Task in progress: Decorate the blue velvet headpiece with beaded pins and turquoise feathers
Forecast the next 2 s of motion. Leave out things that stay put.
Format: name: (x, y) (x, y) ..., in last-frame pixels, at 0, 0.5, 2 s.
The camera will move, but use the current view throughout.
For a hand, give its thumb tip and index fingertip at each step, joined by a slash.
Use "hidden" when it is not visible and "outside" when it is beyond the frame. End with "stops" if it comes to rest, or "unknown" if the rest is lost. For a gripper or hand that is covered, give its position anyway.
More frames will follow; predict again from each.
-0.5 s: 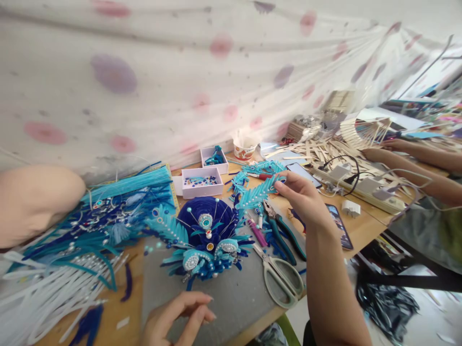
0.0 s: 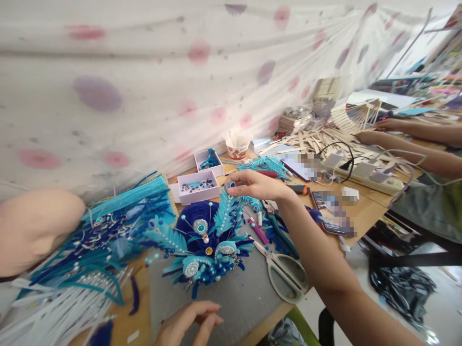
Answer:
turquoise beaded feather: (227, 211) (234, 207) (239, 210)
right hand: (225, 193)/(227, 193) (236, 192)/(235, 191) (248, 196)/(246, 193)

